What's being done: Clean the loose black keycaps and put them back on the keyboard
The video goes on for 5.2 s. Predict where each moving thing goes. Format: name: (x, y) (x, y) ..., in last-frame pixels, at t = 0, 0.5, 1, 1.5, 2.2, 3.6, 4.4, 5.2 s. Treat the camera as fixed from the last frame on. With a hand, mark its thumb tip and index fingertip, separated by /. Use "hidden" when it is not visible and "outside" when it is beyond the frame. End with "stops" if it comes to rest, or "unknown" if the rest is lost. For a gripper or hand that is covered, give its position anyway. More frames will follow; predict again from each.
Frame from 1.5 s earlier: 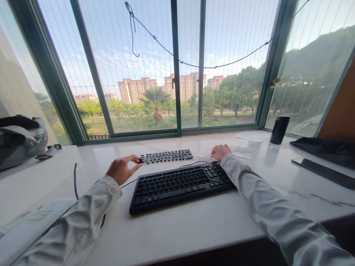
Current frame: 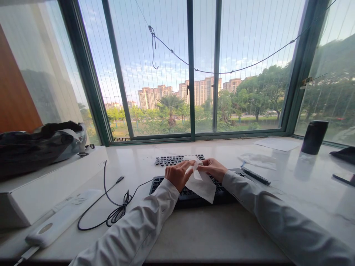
white cleaning wipe: (201, 183) (200, 181) (204, 186) (202, 181) (201, 176) (202, 174) (202, 172) (201, 168)
right hand: (196, 167)/(195, 170) (198, 160)/(196, 167) (196, 169)/(194, 174) (200, 159)/(198, 164) (198, 163)/(194, 165) (197, 164)/(196, 168) (197, 167)/(196, 167) (199, 163)/(198, 163)

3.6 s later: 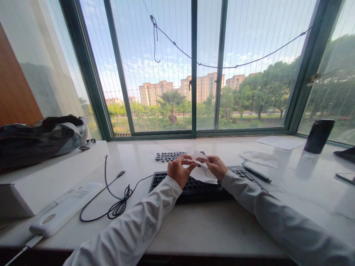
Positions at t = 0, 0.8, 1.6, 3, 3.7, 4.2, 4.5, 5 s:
white cleaning wipe: (203, 171) (204, 168) (203, 164) (202, 171) (211, 165) (231, 155) stops
wide black keycap: (198, 165) (199, 164) (197, 159) hidden (192, 154) (190, 154) (193, 160) (198, 159)
left hand: (198, 163)/(193, 160) (201, 164)/(197, 163) (196, 159)/(193, 156) (193, 157)/(192, 157) (188, 154)/(188, 153) (187, 154)/(187, 153) (192, 156)/(194, 156) (199, 167)/(196, 158)
right hand: (198, 160)/(196, 165) (198, 163)/(197, 163) (200, 159)/(199, 160) (198, 159)/(197, 165) (207, 151)/(205, 157) (227, 145)/(238, 143) (201, 160)/(198, 157) (198, 161)/(200, 158)

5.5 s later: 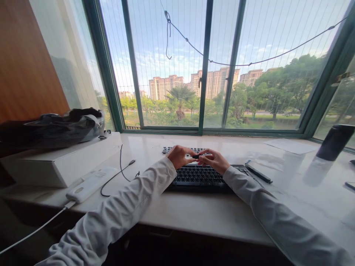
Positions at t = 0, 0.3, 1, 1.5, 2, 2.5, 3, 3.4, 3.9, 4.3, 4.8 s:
wide black keycap: (196, 157) (168, 160) (162, 167) (164, 166) (165, 168) (162, 172) (162, 177) stops
left hand: (197, 161)/(197, 156) (166, 163)/(169, 159) (160, 168)/(165, 166) (161, 168)/(165, 164) (162, 170)/(164, 167) (160, 174)/(163, 171) (159, 179)/(163, 176) (159, 180)/(163, 177) (155, 182)/(160, 183) stops
right hand: (200, 158)/(199, 156) (197, 164)/(195, 161) (178, 166)/(177, 163) (168, 167)/(168, 165) (169, 169)/(167, 167) (167, 173)/(164, 172) (167, 179)/(163, 177) (166, 181)/(162, 182) (166, 182)/(163, 182) (166, 184)/(163, 185) (165, 181)/(163, 182)

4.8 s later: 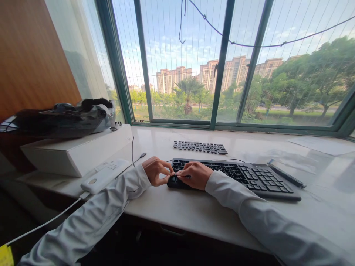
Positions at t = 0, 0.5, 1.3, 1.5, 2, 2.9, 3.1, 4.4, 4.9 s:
small black keycap: hidden hidden hidden hidden hidden hidden hidden (181, 148) (196, 141)
left hand: (169, 177)/(174, 179) (173, 174)/(177, 172) (172, 178)/(176, 175) (172, 178)/(175, 176) (172, 175)/(175, 173) (164, 177)/(176, 177) (165, 176)/(175, 176) (180, 151)/(181, 150) (196, 143)/(195, 142)

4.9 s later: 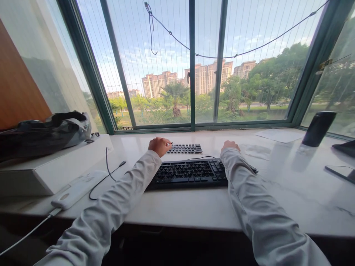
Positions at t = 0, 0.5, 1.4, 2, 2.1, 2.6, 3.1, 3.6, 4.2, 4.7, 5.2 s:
white cleaning wipe: (229, 147) (233, 145) (185, 147) (176, 160) (178, 160) (178, 162) (179, 157) (175, 161) (177, 158) (176, 160) (178, 162)
small black keycap: (171, 144) (179, 151) (175, 142) (176, 142) (178, 143) (178, 145) (176, 143) (176, 146) (177, 147) stops
left hand: (171, 146)/(171, 145) (179, 153)/(179, 152) (176, 145)/(176, 144) (178, 145)/(179, 146) (179, 145)/(180, 146) (180, 148)/(177, 144) (178, 145)/(176, 142) (178, 147)/(177, 144) (181, 150)/(177, 146) stops

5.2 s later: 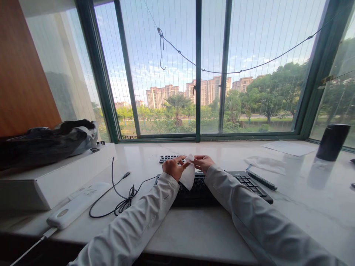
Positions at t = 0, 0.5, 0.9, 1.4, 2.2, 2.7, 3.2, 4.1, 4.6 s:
white cleaning wipe: (188, 174) (190, 163) (189, 163) (190, 162) (235, 142) (229, 162) stops
small black keycap: (185, 160) (187, 158) (189, 156) (189, 156) (191, 159) (188, 159) (188, 158) (169, 189) (169, 190)
left hand: (191, 162)/(187, 157) (190, 161)/(187, 158) (191, 159)/(188, 156) (190, 160)/(188, 155) (189, 164)/(191, 161) (186, 163)/(188, 159) (189, 159)/(187, 152) (169, 189)/(167, 186) (169, 190)/(167, 189)
right hand: (188, 159)/(190, 159) (191, 158)/(192, 154) (192, 156)/(191, 152) (191, 158)/(190, 151) (230, 149)/(229, 143) (189, 163)/(189, 158) (188, 161)/(188, 157) (171, 188)/(171, 187) (172, 187)/(173, 189)

